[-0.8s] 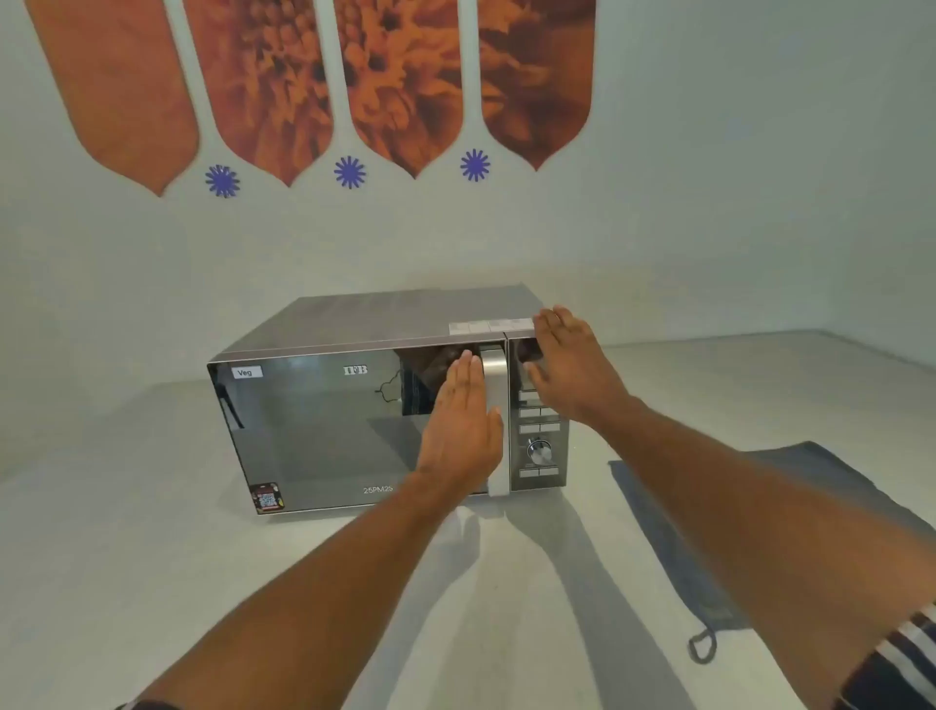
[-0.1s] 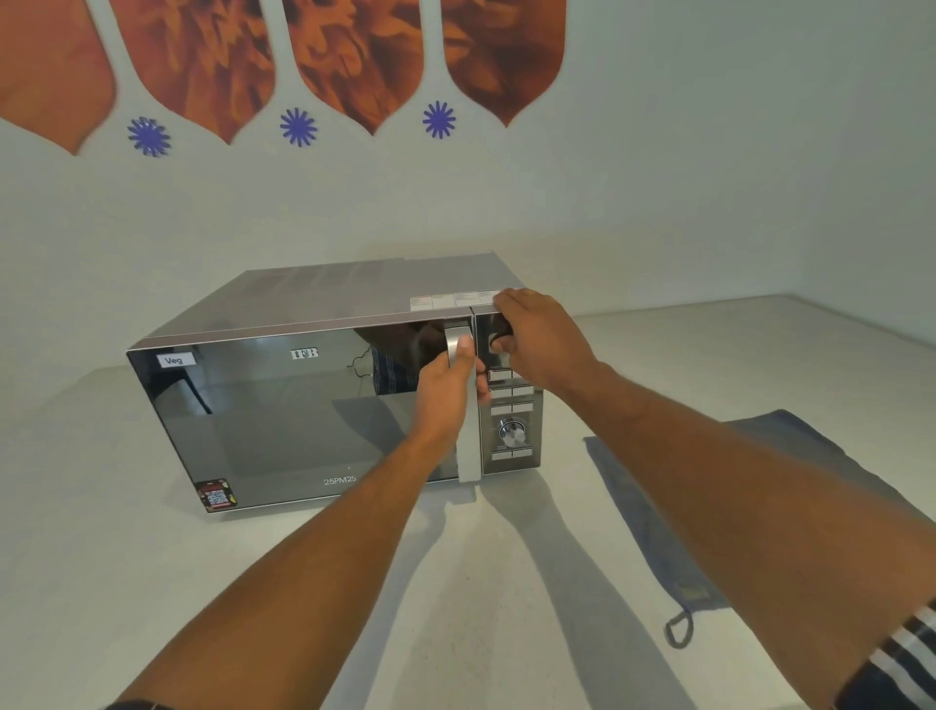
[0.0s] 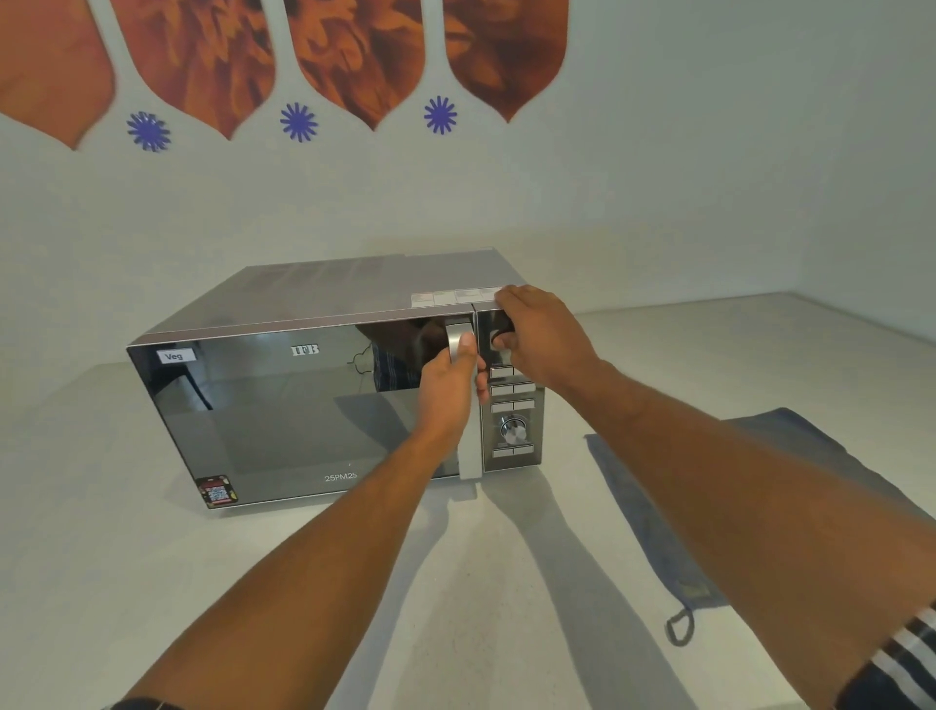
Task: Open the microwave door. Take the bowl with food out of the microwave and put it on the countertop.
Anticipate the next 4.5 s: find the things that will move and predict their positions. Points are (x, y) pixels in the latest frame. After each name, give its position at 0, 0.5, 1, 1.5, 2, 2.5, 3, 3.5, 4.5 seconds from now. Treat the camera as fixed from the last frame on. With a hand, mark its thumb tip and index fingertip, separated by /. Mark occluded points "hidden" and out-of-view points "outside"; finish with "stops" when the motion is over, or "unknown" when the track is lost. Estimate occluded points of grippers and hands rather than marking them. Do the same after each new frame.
microwave door: (314, 407) (315, 407) (313, 409) (318, 428) (310, 444) (282, 474) (157, 520) stops
glass bowl with orange food: hidden hidden hidden hidden hidden (340, 398) (340, 398) (340, 398) (358, 392)
left hand: (467, 334)/(485, 365) (467, 335)/(483, 365) (467, 337)/(483, 366) (458, 379)/(468, 417) (521, 451)/(499, 378) (457, 496)/(324, 429) (380, 487)/(296, 420) (331, 423)/(326, 407) (321, 387)/(334, 388)
right hand: (500, 342)/(500, 307) (501, 343)/(501, 307) (501, 344)/(500, 307) (489, 362)/(486, 316) (479, 472)/(460, 468) (397, 533)/(376, 558) (370, 538)/(360, 560) (400, 430)/(396, 407) (383, 380)/(372, 381)

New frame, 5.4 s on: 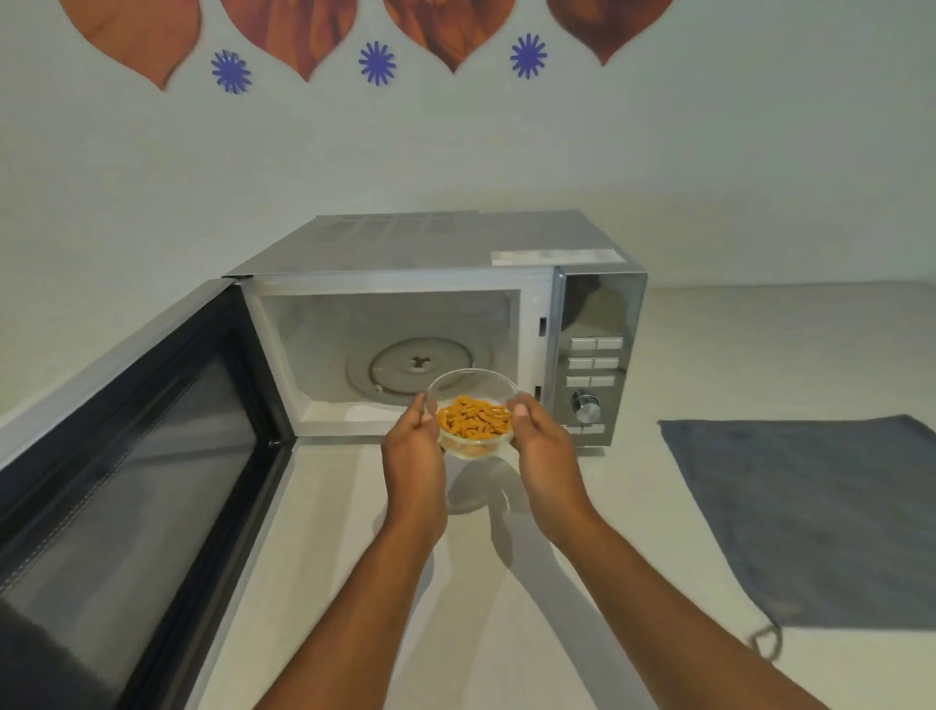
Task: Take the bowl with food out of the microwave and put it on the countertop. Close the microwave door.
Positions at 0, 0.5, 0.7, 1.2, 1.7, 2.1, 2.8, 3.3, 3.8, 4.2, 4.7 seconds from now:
microwave door: (132, 498) (132, 498) (132, 498) (132, 498) (132, 498) (132, 498) (132, 498) (251, 462) (328, 427) (359, 413) (373, 388)
glass bowl with orange food: (472, 416) (660, 474) (729, 467) (803, 467) (792, 472) stops
left hand: (433, 420)/(431, 396) (613, 477)/(610, 443) (677, 459)/(687, 431) (761, 465)/(801, 450) (738, 459)/(724, 439) (615, 465)/(632, 465) (271, 563)/(253, 512) (267, 654)/(263, 584) outside/(416, 676) (420, 600)/(441, 593) (501, 423)/(494, 401)
right hand: (518, 404)/(492, 398) (714, 469)/(691, 451) (785, 466)/(756, 457) (860, 467)/(826, 461) (867, 462)/(850, 456) (672, 458)/(653, 456) (226, 443)/(200, 404) (129, 510)/outside (276, 503)/(226, 416) (530, 431)/(504, 374) (535, 507)/(526, 475)

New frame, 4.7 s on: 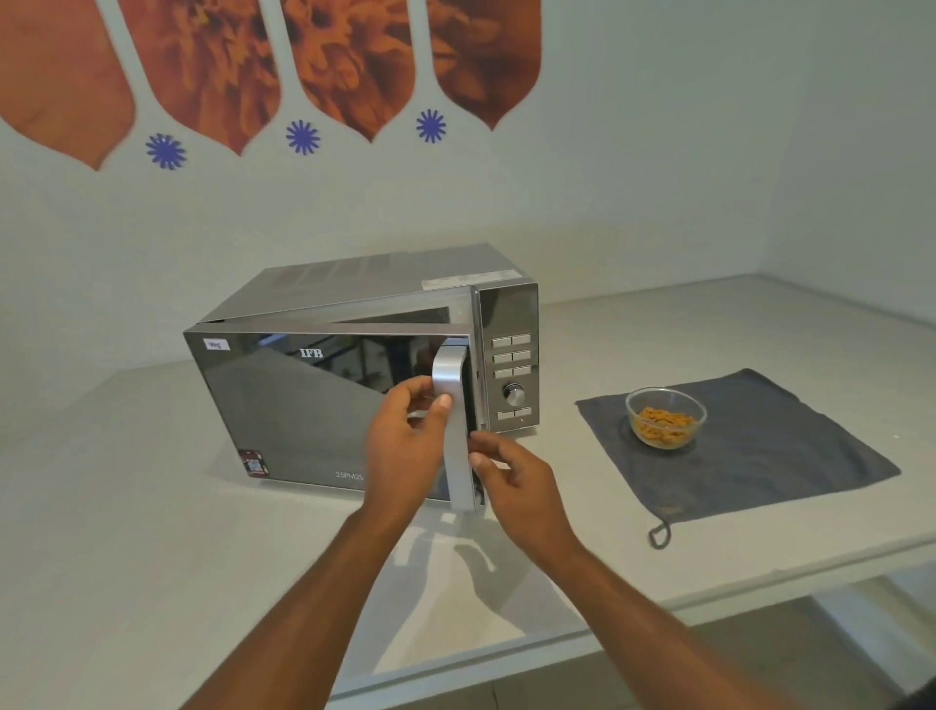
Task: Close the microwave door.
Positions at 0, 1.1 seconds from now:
left hand: (443, 395)/(436, 382) (465, 337)/(463, 329)
right hand: (476, 455)/(467, 434) (477, 384)/(479, 375)

